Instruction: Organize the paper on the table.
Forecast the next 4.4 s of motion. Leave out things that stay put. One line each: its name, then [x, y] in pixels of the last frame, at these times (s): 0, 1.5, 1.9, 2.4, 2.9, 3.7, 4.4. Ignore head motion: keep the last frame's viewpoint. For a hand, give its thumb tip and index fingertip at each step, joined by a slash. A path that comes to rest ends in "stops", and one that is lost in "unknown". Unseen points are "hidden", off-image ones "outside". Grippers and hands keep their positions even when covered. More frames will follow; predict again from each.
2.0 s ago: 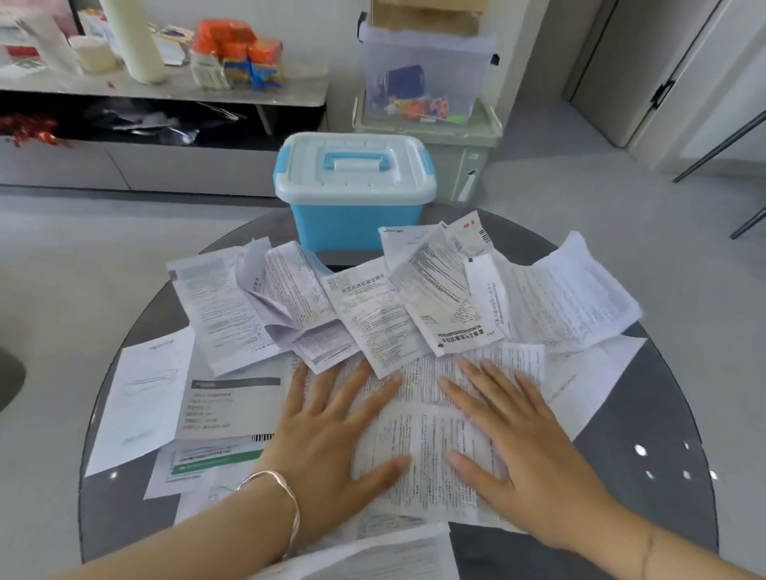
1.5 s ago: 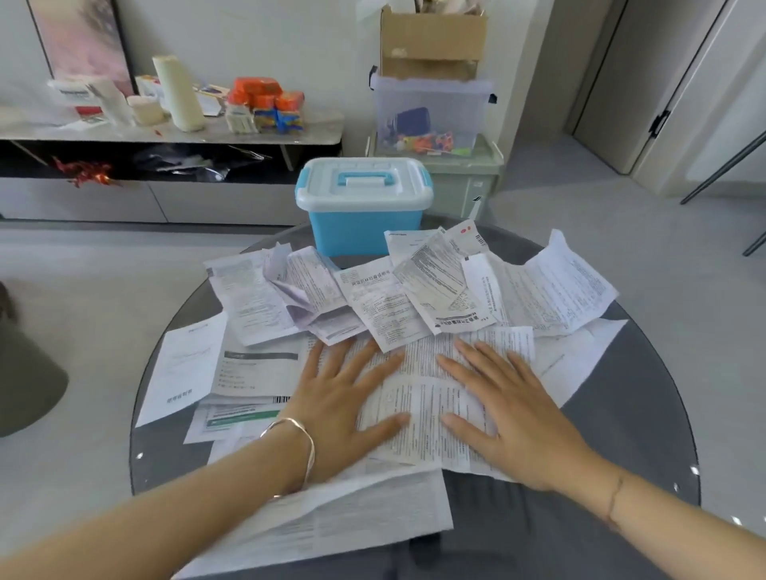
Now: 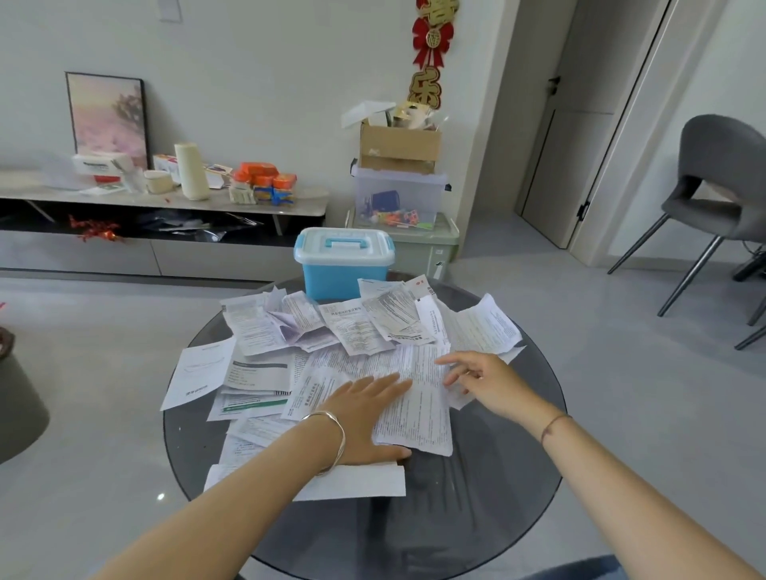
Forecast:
large printed paper leaflet: [401, 397] [407, 350] [418, 395] [405, 341] [407, 354] [410, 358] [431, 359]
left hand: [411, 449]/[412, 373] [354, 339]/[368, 325] [368, 338]/[382, 351] [382, 346]/[383, 333] [395, 372]/[394, 340] [405, 349]/[399, 337] [403, 328]/[414, 344]
right hand: [463, 374]/[433, 363] [458, 327]/[446, 322] [446, 337]/[454, 342] [447, 325]/[451, 314] [428, 316]/[441, 310] [437, 328]/[437, 340] [452, 324]/[452, 324]

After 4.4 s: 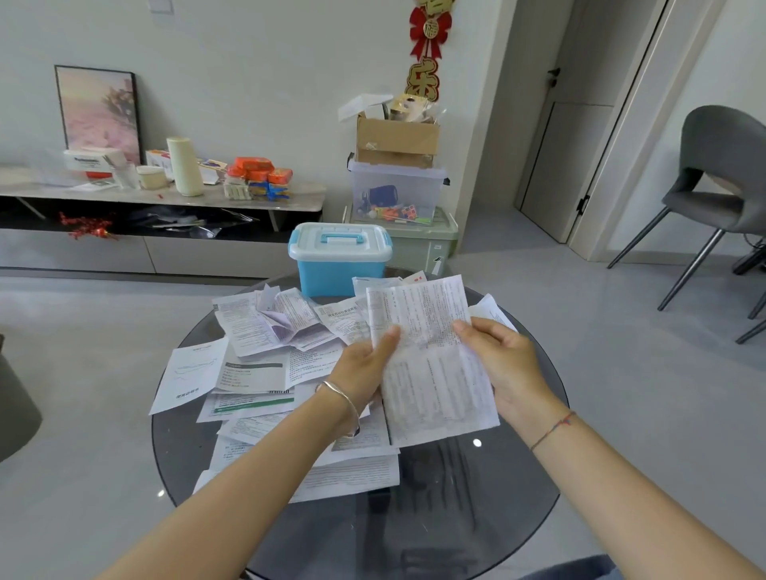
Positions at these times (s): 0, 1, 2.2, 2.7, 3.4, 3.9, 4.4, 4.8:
large printed paper leaflet: [431, 360] [439, 429] [437, 431] [435, 426] [431, 418] [436, 354] [402, 354] [379, 336]
left hand: [402, 328]/[414, 345] [411, 467]/[425, 420] [413, 520]/[426, 456] [412, 508]/[423, 449] [430, 474]/[431, 417] [410, 353]/[417, 355] [378, 353]/[381, 344] [346, 338]/[360, 330]
right hand: [452, 323]/[453, 324] [409, 394]/[408, 388] [498, 517]/[482, 443] [443, 479]/[416, 430] [459, 443]/[423, 420] [460, 356]/[439, 345] [413, 345]/[410, 332] [409, 331]/[392, 329]

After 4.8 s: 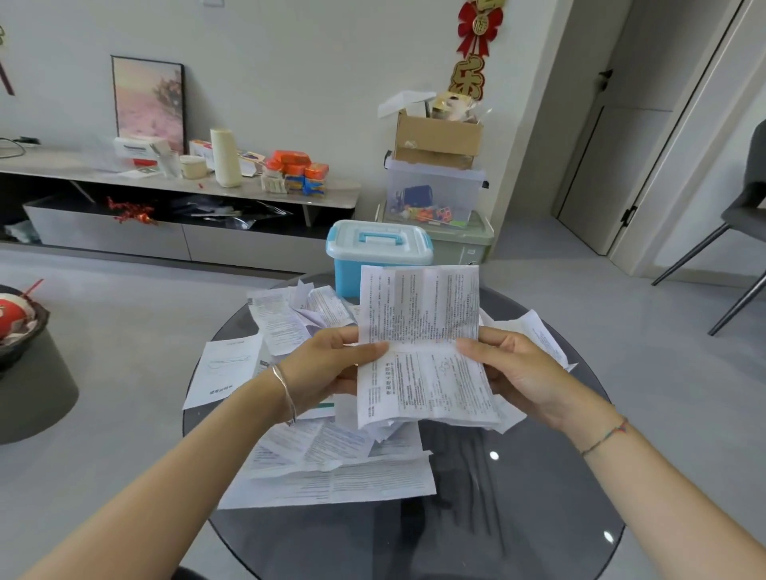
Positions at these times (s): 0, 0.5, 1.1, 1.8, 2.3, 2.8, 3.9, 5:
large printed paper leaflet: [423, 347] [449, 394] [432, 359] [417, 388] [429, 394] [459, 385] [476, 368] [462, 374]
left hand: [387, 346]/[402, 339] [386, 341]/[413, 369] [430, 353]/[429, 335] [424, 329]/[424, 322] [421, 325]/[417, 331] [431, 337]/[439, 351] [457, 390]/[457, 395] [443, 365]/[443, 341]
right hand: [457, 344]/[436, 339] [484, 345]/[480, 364] [466, 335]/[485, 321] [442, 339]/[439, 344] [449, 329]/[445, 338] [478, 313]/[478, 347] [515, 310]/[506, 340] [495, 313]/[480, 307]

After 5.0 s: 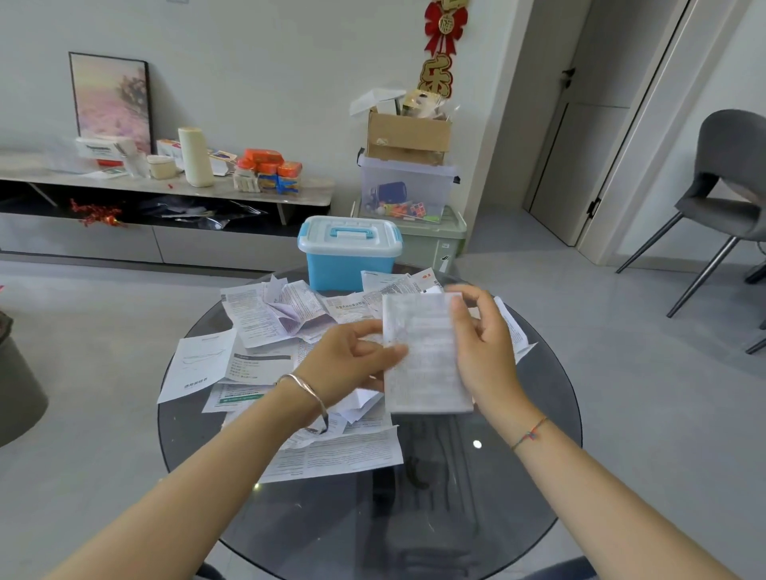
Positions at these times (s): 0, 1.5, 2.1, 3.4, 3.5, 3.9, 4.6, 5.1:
large printed paper leaflet: [425, 353] [408, 323] [406, 335] [426, 325] [428, 324] [426, 309] [405, 299] [412, 304]
left hand: [406, 344]/[407, 324] [391, 314]/[392, 300] [390, 310]/[383, 320] [400, 322]/[413, 357] [406, 323]/[395, 371] [403, 315]/[394, 351] [378, 304]/[373, 343] [404, 314]/[391, 341]
right hand: [453, 295]/[440, 290] [432, 314]/[432, 334] [423, 315]/[413, 334] [435, 305]/[432, 308] [437, 304]/[435, 306] [423, 309]/[414, 333] [460, 287]/[445, 319] [431, 303]/[412, 296]

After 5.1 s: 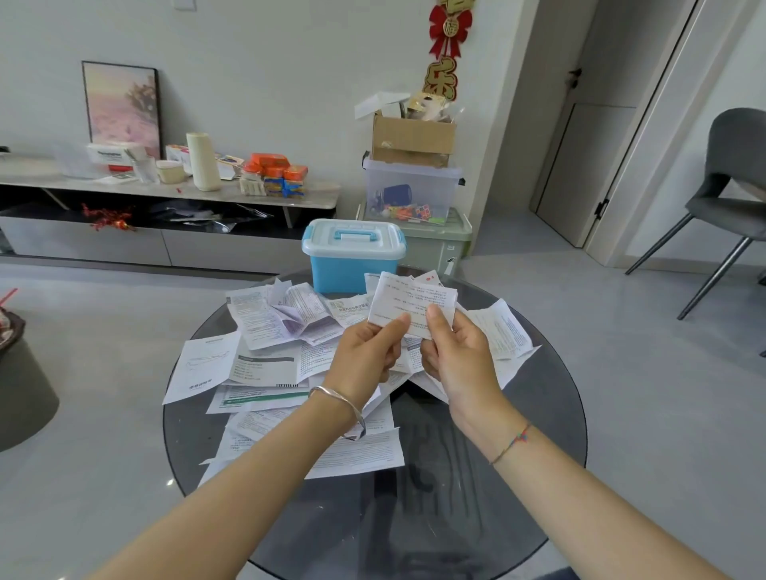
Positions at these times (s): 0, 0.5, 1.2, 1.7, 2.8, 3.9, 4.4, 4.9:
large printed paper leaflet: [413, 306] [440, 298] [441, 309] [432, 305] [445, 426] [447, 436] stops
small printed leaflet with black marks: [499, 330] [499, 330] [499, 330] [499, 330] [499, 330] [499, 330] [499, 330] [475, 271]
left hand: [405, 317]/[392, 344] [410, 315]/[397, 322] [414, 337]/[408, 330] [398, 317]/[379, 316] [423, 385]/[424, 376] [425, 337]/[431, 329] [422, 339]/[430, 332] [423, 321]/[403, 300]
right hand: [432, 305]/[413, 299] [456, 297]/[434, 297] [462, 302]/[438, 303] [455, 303]/[435, 307] [454, 414]/[489, 410] [470, 352]/[448, 342] [491, 352]/[467, 344] [497, 297]/[492, 262]

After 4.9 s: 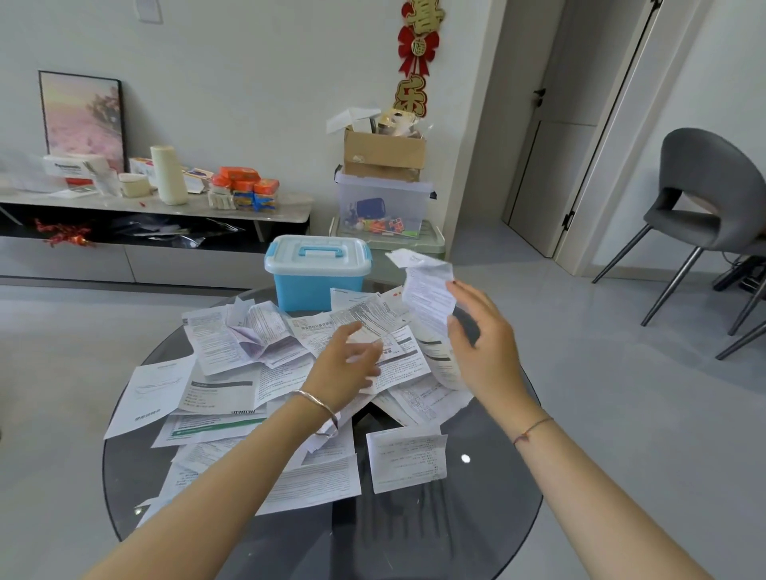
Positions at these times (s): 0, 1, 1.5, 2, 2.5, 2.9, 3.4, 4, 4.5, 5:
small printed leaflet with black marks: [429, 291] [394, 346] [397, 358] [390, 366] [388, 366] [388, 395] [397, 358] [393, 366] [395, 371] [403, 362]
left hand: [382, 340]/[364, 318] [372, 371]/[359, 301] [368, 340]/[388, 317] [359, 329]/[383, 325] [354, 324]/[347, 297] [376, 344]/[379, 342] [383, 356]/[385, 350] [370, 334]/[376, 344] [352, 318]/[370, 332] [383, 355]/[392, 364]
right hand: [454, 314]/[449, 280] [408, 359]/[397, 338] [415, 341]/[411, 359] [421, 334]/[424, 345] [418, 335]/[425, 338] [398, 358]/[402, 358] [422, 330]/[422, 348] [411, 331]/[402, 327] [408, 335]/[398, 336] [422, 328]/[412, 325]

